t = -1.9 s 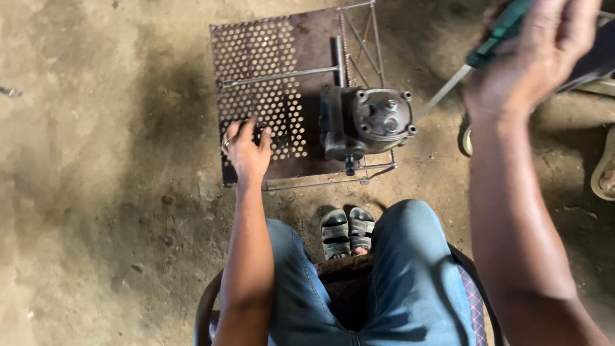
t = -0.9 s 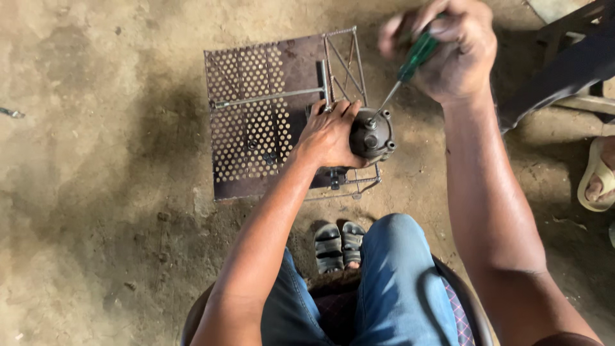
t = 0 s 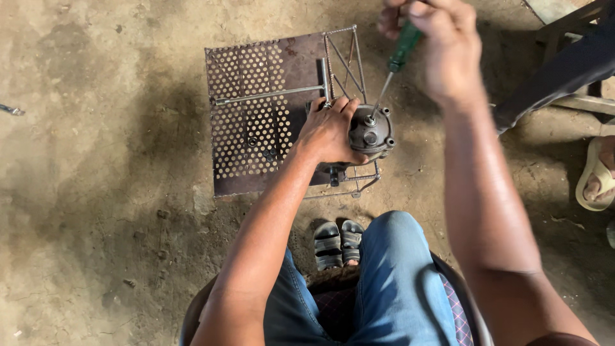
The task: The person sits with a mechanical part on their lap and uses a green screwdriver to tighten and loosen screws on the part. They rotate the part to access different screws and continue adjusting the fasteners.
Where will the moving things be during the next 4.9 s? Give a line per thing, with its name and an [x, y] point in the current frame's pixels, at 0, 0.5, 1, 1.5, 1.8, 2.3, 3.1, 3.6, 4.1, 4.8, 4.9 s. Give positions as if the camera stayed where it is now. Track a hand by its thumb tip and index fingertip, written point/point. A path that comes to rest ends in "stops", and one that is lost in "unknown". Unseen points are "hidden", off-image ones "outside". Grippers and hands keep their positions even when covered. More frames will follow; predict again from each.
green-handled screwdriver: [395, 65] [399, 63] [409, 62] [398, 66] [393, 64] [399, 67] [399, 63] [394, 65] stops
right hand: [413, 4]/[396, 7] [404, 9]/[407, 12] [417, 14]/[421, 16] [411, 31]/[411, 13] [385, 27]/[402, 22] [413, 27]/[416, 11] [393, 22]/[404, 14] [397, 22]/[402, 4] [406, 27]/[397, 8] [386, 27]/[393, 13] [386, 26]/[397, 11]

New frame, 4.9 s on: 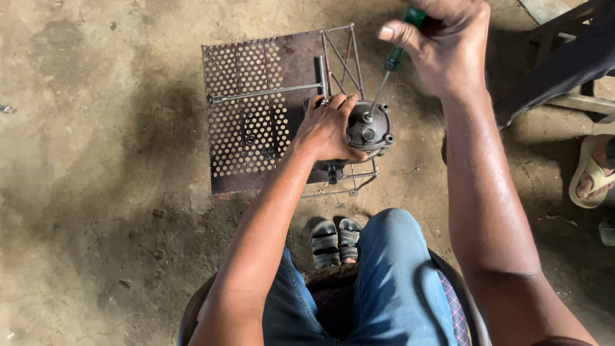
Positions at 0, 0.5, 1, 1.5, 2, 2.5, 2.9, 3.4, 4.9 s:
right hand: [384, 24]/[395, 10] [384, 26]/outside [393, 36]/[403, 1] [395, 35]/[399, 7] [410, 36]/[415, 5] [407, 37]/[413, 8] [399, 35]/outside [401, 46]/outside [400, 40]/outside

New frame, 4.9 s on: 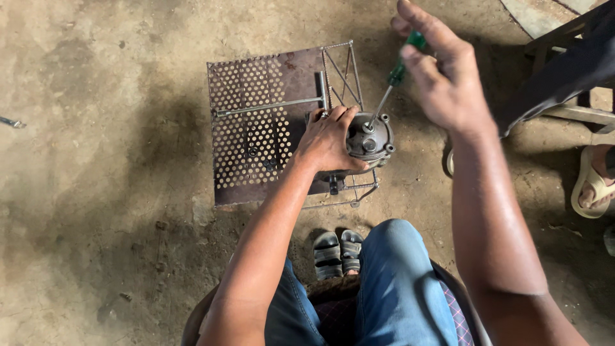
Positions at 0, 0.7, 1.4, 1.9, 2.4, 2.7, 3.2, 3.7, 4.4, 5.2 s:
right hand: [397, 54]/[400, 9] [383, 66]/[399, 16] [391, 53]/[399, 10] [380, 67]/[394, 19] [383, 68]/[398, 20] [389, 64]/[407, 14] [385, 66]/[399, 15] [384, 62]/[406, 10] [386, 83]/[418, 7] [377, 89]/[403, 52]

